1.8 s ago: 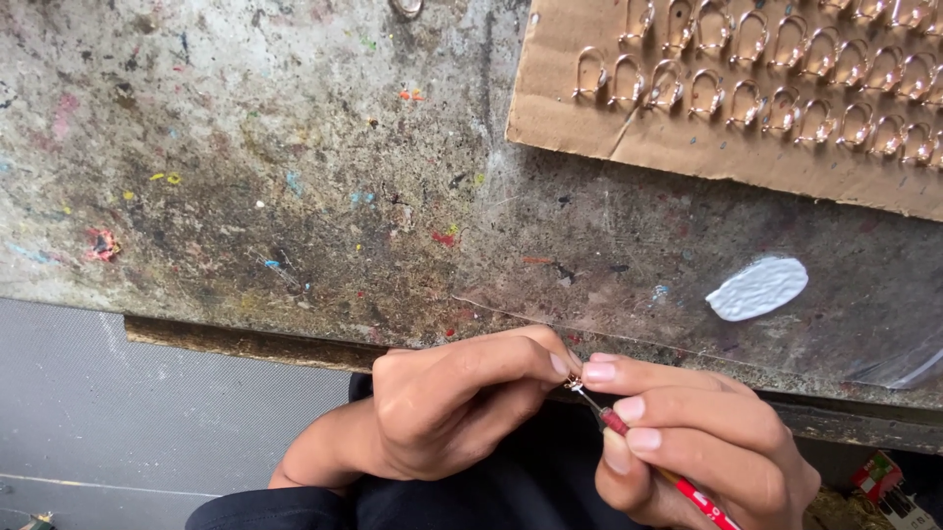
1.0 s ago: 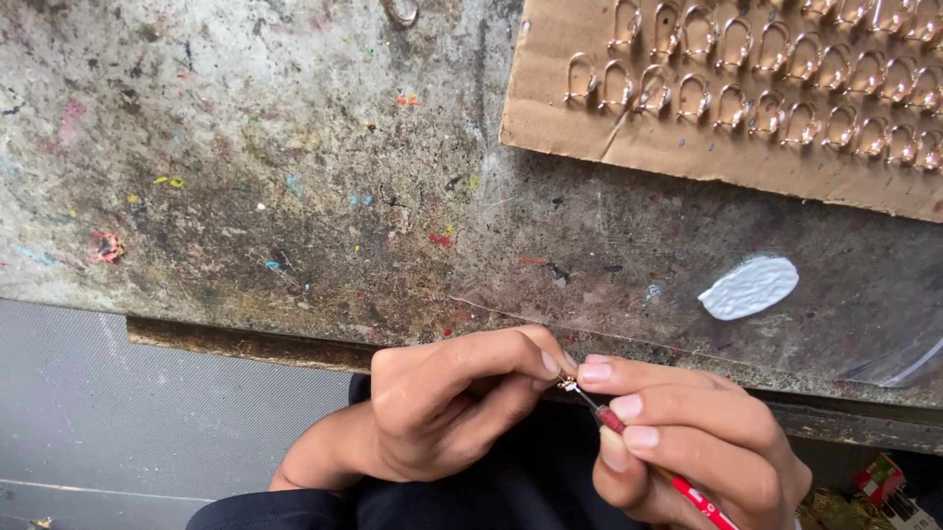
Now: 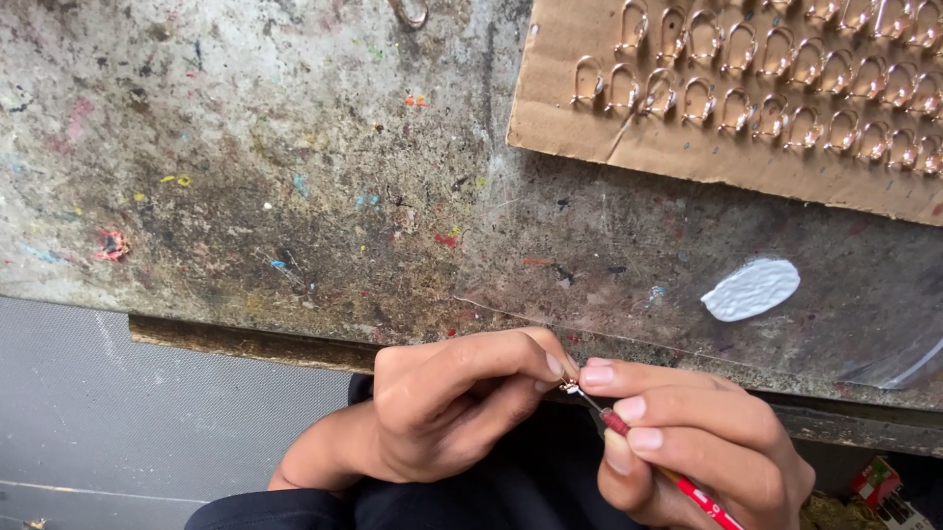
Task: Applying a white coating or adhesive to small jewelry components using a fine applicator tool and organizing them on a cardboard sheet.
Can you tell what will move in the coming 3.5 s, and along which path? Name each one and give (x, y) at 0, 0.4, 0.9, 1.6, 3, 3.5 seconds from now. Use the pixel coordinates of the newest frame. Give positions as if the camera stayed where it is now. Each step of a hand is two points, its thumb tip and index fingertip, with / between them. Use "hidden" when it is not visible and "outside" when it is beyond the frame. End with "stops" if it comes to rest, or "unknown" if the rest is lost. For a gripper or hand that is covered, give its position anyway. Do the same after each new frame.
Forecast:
red needle-tip applicator tool: (678, 478) (680, 480) (688, 506) outside (784, 520) (781, 516)
small rose-gold jewelry loop: (569, 386) (570, 387) (572, 387) outside outside outside
left hand: (535, 381)/(545, 366) (537, 379)/(547, 365) (539, 381)/(552, 367) outside outside outside
right hand: (606, 432)/(645, 437) (610, 432)/(649, 437) (624, 462)/(653, 462) (759, 509)/(787, 507) (808, 514)/(815, 520) (805, 508)/(813, 514)

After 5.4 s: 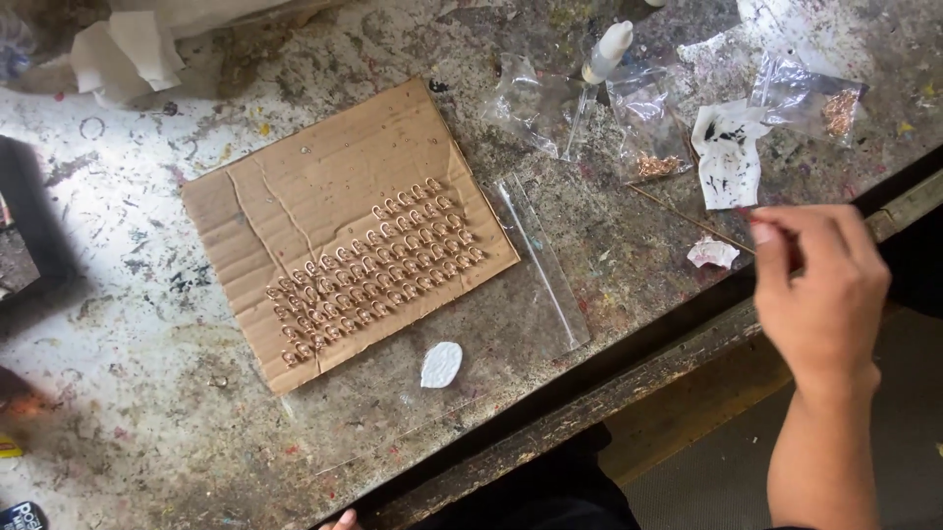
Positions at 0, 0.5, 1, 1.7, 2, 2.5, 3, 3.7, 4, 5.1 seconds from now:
red needle-tip applicator tool: (748, 215) (674, 254) (674, 254) (674, 254) (674, 254) (674, 254) (674, 254) (674, 254) (674, 254) hidden
small translucent dropper bottle: (601, 62) (601, 62) (549, 230) (458, 522) outside outside (447, 507) (412, 380) (408, 367) (406, 378)
white bottle cap: (617, 37) (617, 37) (544, 235) outside outside outside outside outside outside outside
right hand: (761, 226)/(766, 216) (638, 153)/(667, 126) unknown

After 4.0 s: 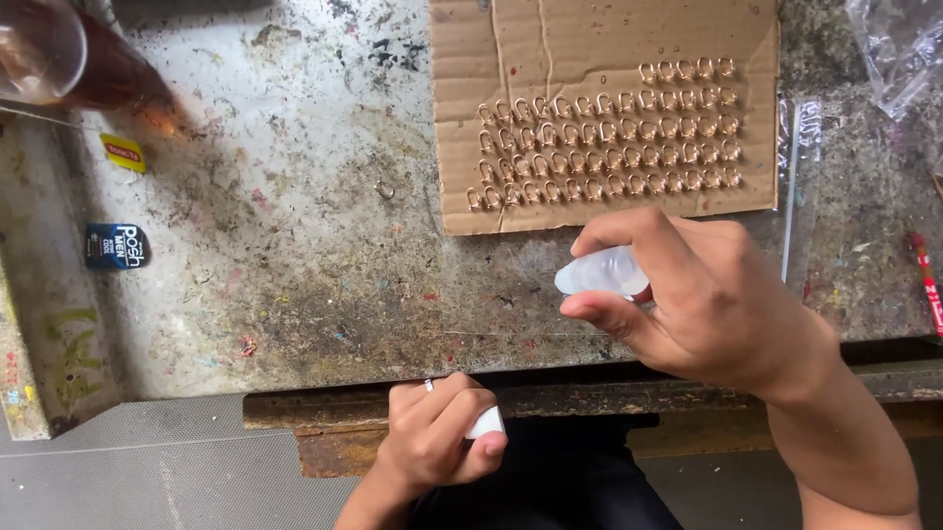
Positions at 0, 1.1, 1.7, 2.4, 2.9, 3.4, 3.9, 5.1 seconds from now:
small translucent dropper bottle: (607, 274) (588, 283) (585, 283) (584, 283) (592, 288) (592, 295) (602, 291) (575, 277)
right hand: (568, 318)/(584, 247) (570, 280)/(557, 273) (542, 327)/(558, 269) (547, 293)/(552, 276) (538, 309)/(559, 281) (534, 319)/(555, 287) (539, 313)/(567, 278) (533, 305)/(553, 264)

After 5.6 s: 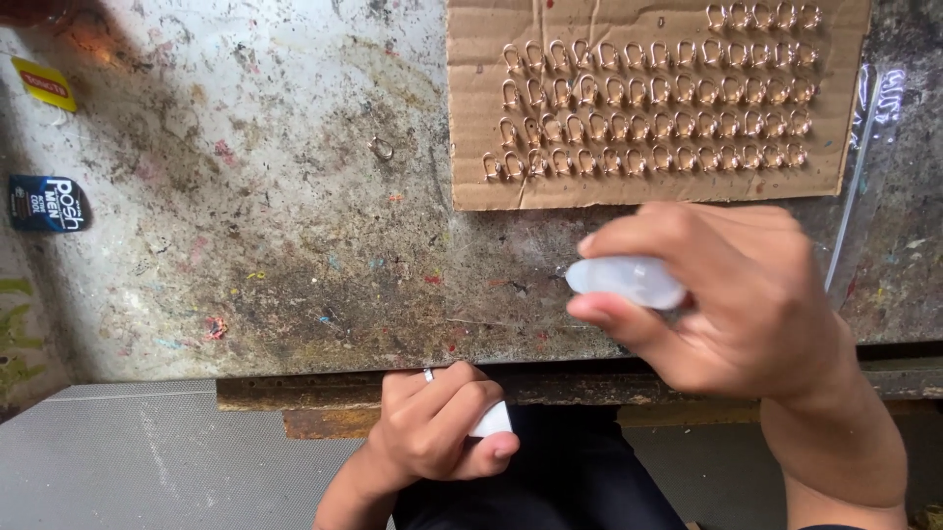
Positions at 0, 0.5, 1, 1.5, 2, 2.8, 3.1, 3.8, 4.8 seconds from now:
small translucent dropper bottle: (628, 280) (635, 286) (637, 291) (642, 289) (638, 283) (641, 287) (641, 293) (657, 283) (631, 291)
left hand: (508, 444)/(492, 400) (511, 443)/(492, 399) (509, 444)/(493, 397) (509, 442)/(493, 397) (510, 440)/(492, 397) (510, 442)/(491, 399) (509, 441)/(493, 397) (509, 442)/(491, 399) (493, 461)/(483, 411)
right hand: (574, 308)/(594, 251) (580, 316)/(597, 256) (589, 327)/(600, 260) (583, 331)/(608, 268) (571, 304)/(606, 267) (570, 303)/(608, 269) (570, 314)/(610, 277) (580, 305)/(624, 255) (572, 298)/(589, 264)

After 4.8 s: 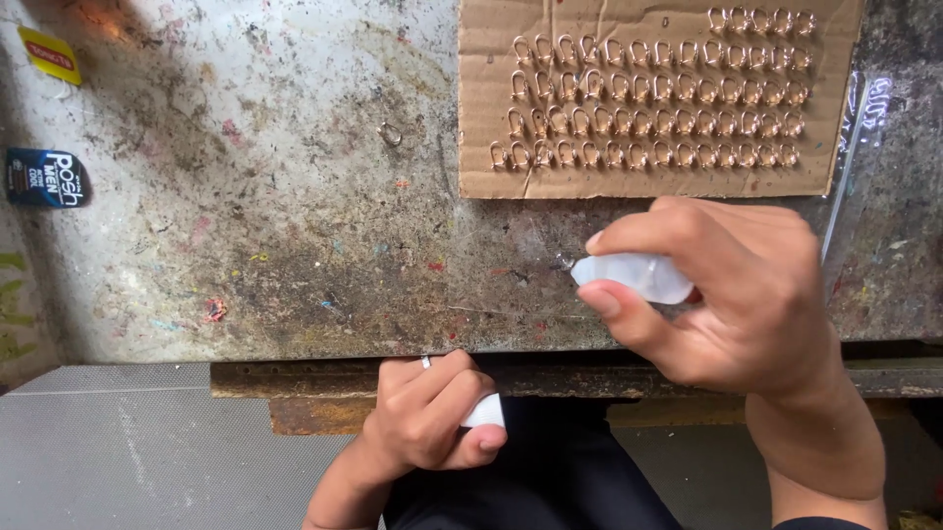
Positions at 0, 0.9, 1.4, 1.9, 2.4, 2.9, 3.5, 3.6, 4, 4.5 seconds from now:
small translucent dropper bottle: (635, 275) (664, 286) (699, 349) (574, 435) (593, 472) (618, 464) (714, 510) (732, 519) outside outside
white bottle cap: (485, 411) (487, 408) (472, 416) (515, 428) (566, 493) (576, 457) (820, 365) (856, 352) outside outside
left hand: (495, 442)/(482, 397) (493, 439)/(485, 394) (471, 435)/(474, 412) (522, 423)/(497, 432) (562, 497)/(598, 513) (594, 491)/(563, 434) unknown
right hand: (578, 281)/(594, 249) (618, 287)/(620, 247) (680, 381)/(725, 331) (568, 460)/(570, 430) (627, 489)/(565, 455) (601, 489)/(629, 453) (687, 526)/(633, 493) outside/(699, 489) (930, 299)/outside outside

